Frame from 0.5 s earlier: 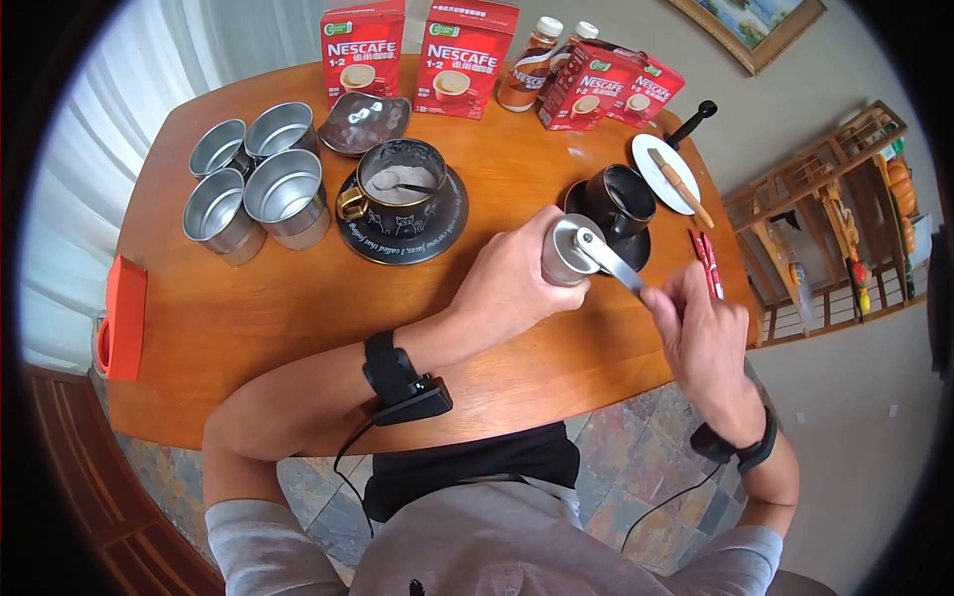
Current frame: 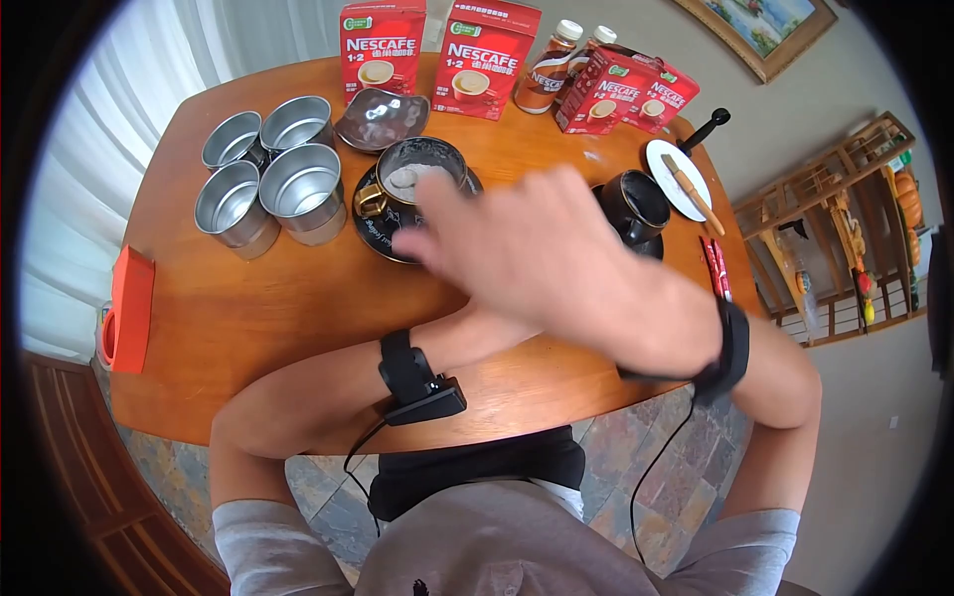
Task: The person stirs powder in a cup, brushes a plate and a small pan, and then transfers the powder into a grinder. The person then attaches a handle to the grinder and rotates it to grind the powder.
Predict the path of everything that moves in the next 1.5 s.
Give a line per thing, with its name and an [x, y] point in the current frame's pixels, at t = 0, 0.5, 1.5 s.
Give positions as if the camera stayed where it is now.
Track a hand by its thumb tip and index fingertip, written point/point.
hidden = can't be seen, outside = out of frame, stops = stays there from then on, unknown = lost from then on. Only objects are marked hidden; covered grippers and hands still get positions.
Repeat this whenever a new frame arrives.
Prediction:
metal grinder crank handle: [626, 243] [620, 218] [636, 280]
right hand: [421, 250]/[466, 211] [611, 153]/[635, 155] [659, 310]/[689, 317]

